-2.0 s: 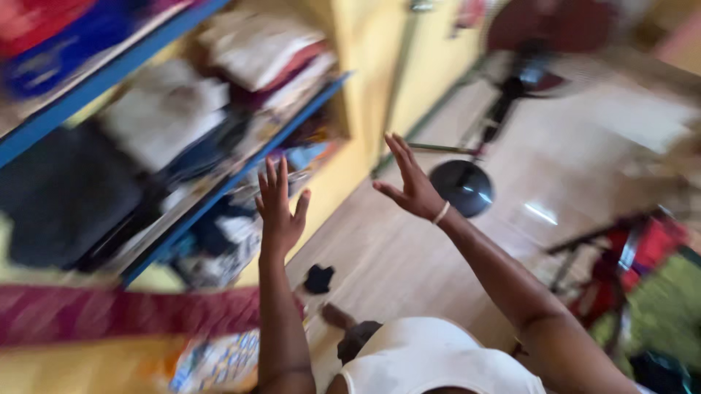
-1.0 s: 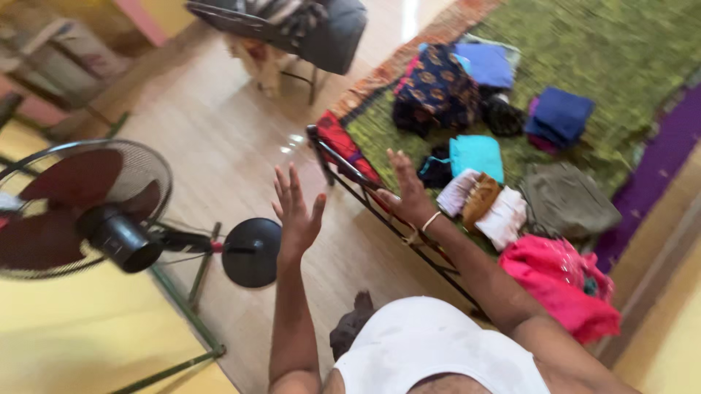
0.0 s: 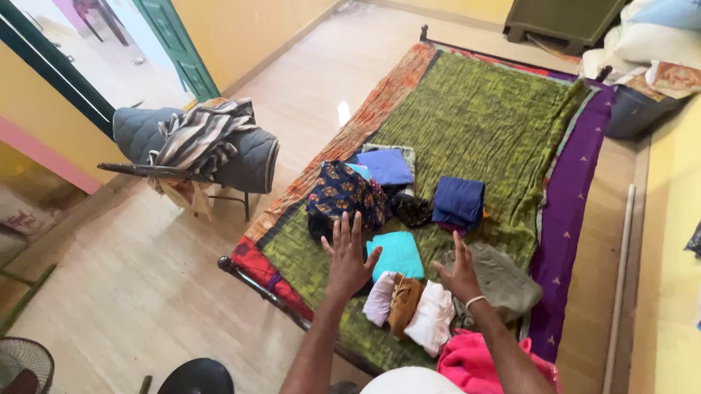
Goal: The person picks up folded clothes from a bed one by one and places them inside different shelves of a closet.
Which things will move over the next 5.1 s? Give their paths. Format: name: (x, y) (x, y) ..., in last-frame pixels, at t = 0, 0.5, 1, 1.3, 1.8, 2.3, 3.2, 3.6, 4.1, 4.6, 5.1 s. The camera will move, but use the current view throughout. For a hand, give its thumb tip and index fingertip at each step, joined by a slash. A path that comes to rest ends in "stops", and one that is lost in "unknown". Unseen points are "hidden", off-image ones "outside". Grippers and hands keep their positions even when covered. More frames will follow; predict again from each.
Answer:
folded olive trousers: (499, 285) (499, 285) (499, 285) (499, 285) (476, 257) (475, 260) (482, 234) (430, 191) (366, 234) (385, 215) (380, 240)
left hand: (381, 248)/(357, 214) (421, 226)/(408, 191) (437, 248)/(433, 216) (411, 247)/(405, 220) (401, 245)/(398, 226) (405, 241)/(401, 226) (400, 232)/(400, 225) (380, 208)/(384, 205) (365, 219)/(369, 206) (375, 220)/(371, 201) (390, 249)/(377, 221)
right hand: (433, 264)/(456, 231) (455, 244)/(479, 219) (499, 262)/(547, 272) (488, 249)/(514, 268) (488, 242)/(501, 258) (477, 243)/(482, 252) (490, 223)/(497, 219) (440, 220)/(434, 201) (383, 256)/(386, 213) (368, 224)/(373, 189) (380, 236)/(368, 215)

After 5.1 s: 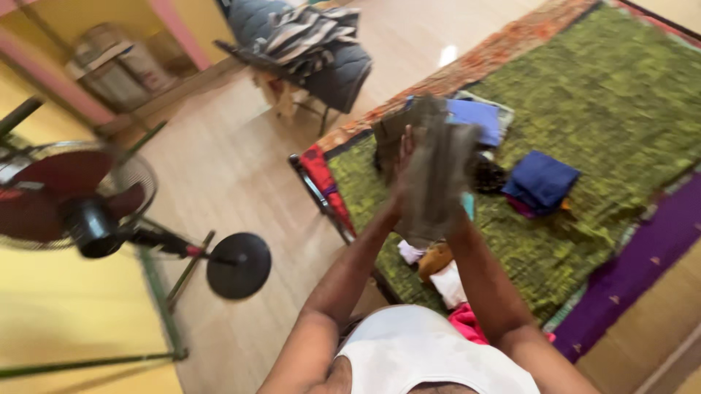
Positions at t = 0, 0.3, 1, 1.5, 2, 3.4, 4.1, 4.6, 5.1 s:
folded olive trousers: (427, 166) (375, 211) (274, 276) (230, 358) outside outside outside outside outside
left hand: (438, 169)/(435, 135) (403, 207)/(401, 176) (185, 326)/(210, 286) outside outside outside unknown
right hand: (430, 159)/(426, 134) (402, 197)/(397, 171) (298, 239)/(268, 226) (229, 299)/(192, 307) outside outside outside outside outside

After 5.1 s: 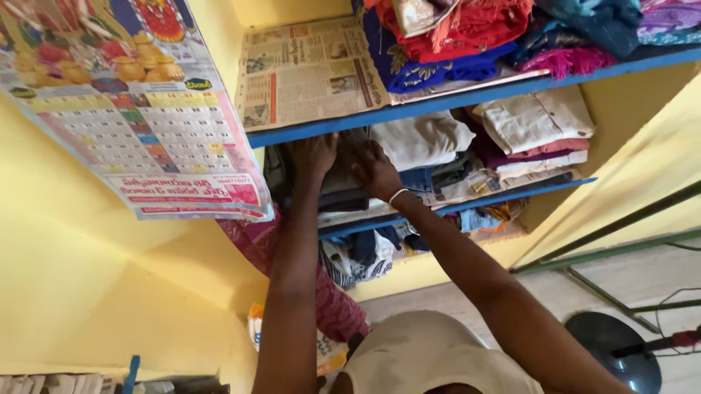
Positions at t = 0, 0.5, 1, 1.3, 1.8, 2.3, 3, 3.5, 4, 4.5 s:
folded olive trousers: (337, 164) (345, 178) (351, 161) (351, 161) hidden hidden hidden hidden hidden hidden
left hand: (337, 136)/(320, 120) (350, 151)/(339, 136) (504, 213)/(498, 173) (680, 384)/outside outside outside outside outside outside outside
right hand: (356, 169)/(358, 148) (366, 185)/(376, 152) (535, 262)/(592, 241) outside outside outside outside outside outside outside

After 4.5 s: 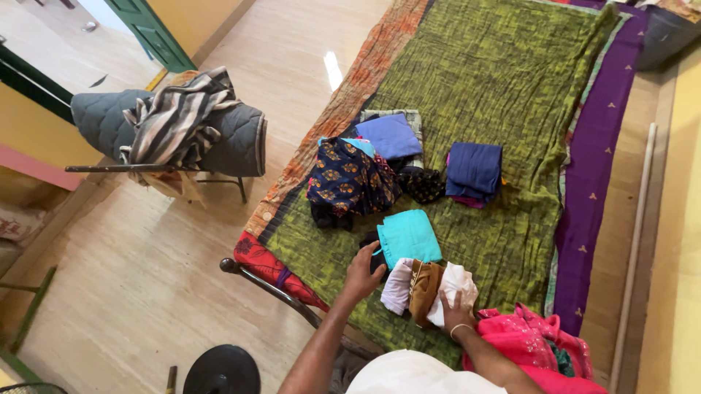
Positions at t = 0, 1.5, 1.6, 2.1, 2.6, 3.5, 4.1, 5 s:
brown and white folded garments: (441, 293) (460, 238) (458, 232) (429, 224) (427, 239) (416, 262) (385, 291) outside
left hand: (384, 267)/(376, 242) (382, 262)/(376, 247) (380, 259)/(376, 247) (394, 239)/(393, 220) (406, 251)/(397, 228) (404, 279)/(391, 245) (351, 320)/(346, 301) outside
right hand: (441, 321)/(436, 282) (495, 244)/(480, 231) (496, 238)/(482, 224) (466, 239)/(461, 214) (459, 234)/(451, 222) (440, 259)/(439, 240) (398, 334)/(379, 323) outside

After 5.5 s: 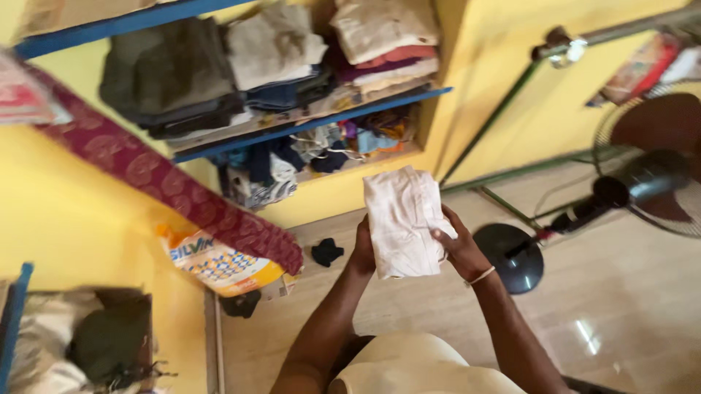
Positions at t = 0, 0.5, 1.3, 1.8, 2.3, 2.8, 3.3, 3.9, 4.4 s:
brown and white folded garments: (405, 222) (349, 174) (341, 70) (283, 35) (279, 34) (276, 6) hidden hidden hidden
left hand: (375, 205)/(399, 200) (346, 177)/(346, 163) (336, 95)/(317, 67) (264, 26)/(254, 14) (295, 28)/(282, 30) (402, 80)/(398, 41) (553, 332)/(603, 303) outside outside
right hand: (434, 231)/(435, 207) (378, 183)/(382, 164) (378, 92)/(377, 67) (307, 44)/(308, 17) (300, 58)/(303, 20) (398, 102)/(426, 72) (531, 351)/(610, 391) outside outside

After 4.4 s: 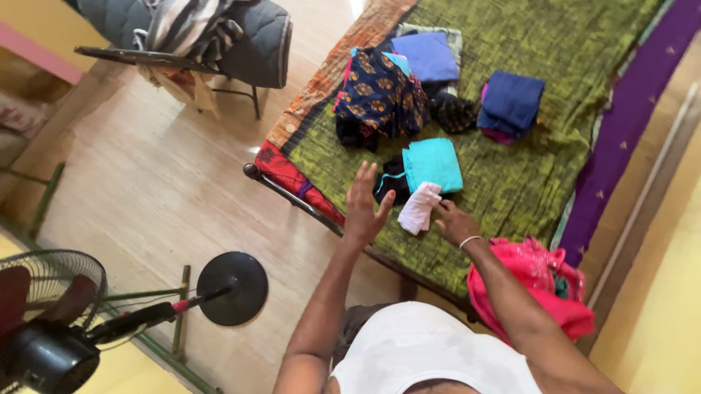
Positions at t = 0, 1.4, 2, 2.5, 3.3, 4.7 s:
pale lilac garment: (419, 207) (428, 222) (388, 205) (384, 210) (387, 208) outside
left hand: (393, 194)/(372, 165) (387, 197)/(380, 183) (378, 197)/(383, 190) (389, 219)/(384, 214) (347, 256)/(335, 229) outside
right hand: (436, 224)/(431, 202) (427, 220)/(437, 215) (414, 197)/(394, 197) (396, 232)/(389, 212) (419, 224)/(407, 211) outside

